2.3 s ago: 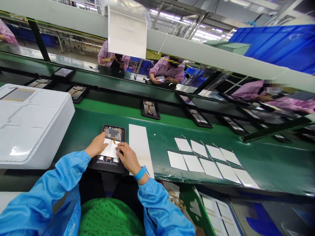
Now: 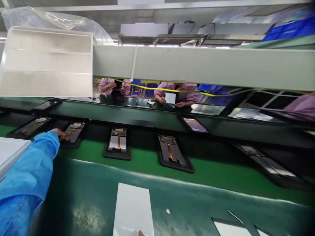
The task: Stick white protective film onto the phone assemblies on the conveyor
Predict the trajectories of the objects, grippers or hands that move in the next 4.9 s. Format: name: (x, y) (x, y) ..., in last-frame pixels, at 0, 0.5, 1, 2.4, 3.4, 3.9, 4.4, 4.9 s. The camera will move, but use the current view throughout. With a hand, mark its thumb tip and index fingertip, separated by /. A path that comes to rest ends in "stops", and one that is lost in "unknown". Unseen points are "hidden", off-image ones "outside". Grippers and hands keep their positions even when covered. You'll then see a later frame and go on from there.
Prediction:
black phone assembly with orange cable: (73, 133) (76, 163) (72, 226) (65, 235) stops
small gray tape piece: hidden hidden hidden (60, 230) (63, 204) (59, 211) stops
left hand: (74, 128)/(65, 138) (69, 178)/(63, 176) outside outside (52, 227)/(66, 216) (50, 234)/(66, 217) outside/(71, 216) outside

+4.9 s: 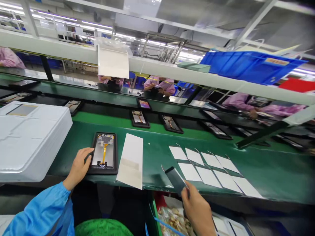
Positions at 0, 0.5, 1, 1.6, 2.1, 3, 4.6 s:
white rectangular panel with wire: (176, 180) (80, 169) (91, 161) (103, 152) (102, 151) (103, 151) (103, 154)
left hand: (92, 157)/(95, 151) (76, 166)/(72, 155) (88, 159)/(85, 153) (101, 151)/(99, 142) (101, 149)/(98, 141) (102, 150)/(100, 142) (99, 147)/(95, 138)
right hand: (179, 187)/(177, 181) (104, 167)/(106, 154) (112, 146)/(110, 148) (116, 139)/(116, 139) (115, 150)/(113, 149) (114, 150)/(112, 150) (115, 159)/(114, 149)

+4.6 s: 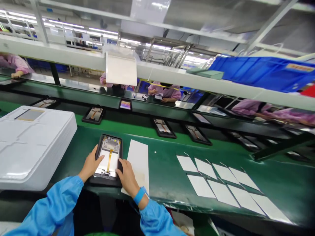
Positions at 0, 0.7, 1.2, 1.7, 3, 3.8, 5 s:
black phone assembly with orange cable: (107, 159) (139, 120) stops
black phone assembly with orange cable: (94, 115) (94, 115) (102, 116) hidden (107, 162) stops
white rectangular panel with wire: (107, 163) (139, 121) stops
small gray tape piece: hidden hidden hidden hidden (148, 171) (106, 150) (105, 149)
left hand: (103, 154)/(99, 144) (118, 114)/(116, 114) (108, 114)/(101, 115) unknown

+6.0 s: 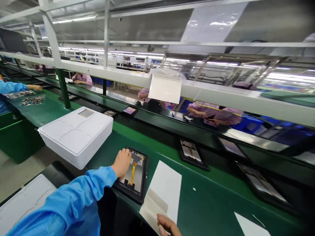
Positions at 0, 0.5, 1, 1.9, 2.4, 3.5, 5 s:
white rectangular panel with wire: (86, 113) (86, 113) (105, 130) (142, 206) (147, 211) outside (111, 183)
left hand: (127, 159)/(130, 155) (92, 108)/(84, 110) (101, 126)/(100, 121) (152, 209)/(153, 201) (151, 200)/(154, 191) (171, 229)/outside (111, 170)/(110, 166)

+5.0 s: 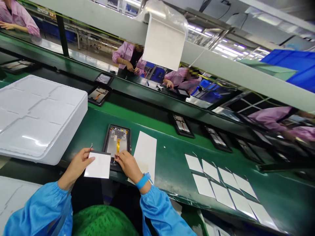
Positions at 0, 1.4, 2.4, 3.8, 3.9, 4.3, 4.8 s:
white rectangular panel with wire: (98, 165) (103, 151) (117, 150) stops
left hand: (97, 158)/(94, 151) (103, 145)/(99, 138) (117, 144)/(113, 139) (113, 145)/(112, 141) (113, 145)/(112, 142) (113, 145)/(112, 139) (113, 144)/(112, 138)
right hand: (117, 159)/(115, 157) (119, 148)/(119, 146) (131, 147)/(128, 146) (124, 153)/(121, 151) (124, 153)/(121, 151) (123, 156)/(121, 151) (123, 159)/(120, 156)

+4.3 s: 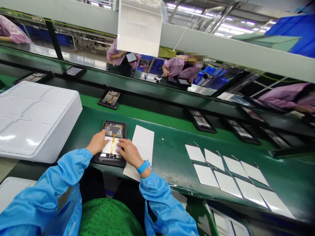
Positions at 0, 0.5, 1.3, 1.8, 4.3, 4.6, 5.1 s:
black phone assembly with orange cable: (110, 98) (110, 98) (110, 98) (110, 98) (139, 104) (115, 136) (110, 146)
white rectangular panel with wire: (112, 146) (112, 145) (112, 145) (111, 145) (162, 112) stops
left hand: (108, 140)/(107, 135) (108, 140)/(107, 134) (107, 139)/(107, 135) (108, 140)/(107, 136) (136, 104)/(130, 104) (113, 133)/(105, 129) (134, 169)/(140, 162)
right hand: (118, 150)/(116, 146) (117, 153)/(115, 151) (119, 153)/(115, 149) (119, 154)/(114, 151) (155, 149)/(152, 144) (158, 152)/(154, 150) (149, 165)/(146, 160)

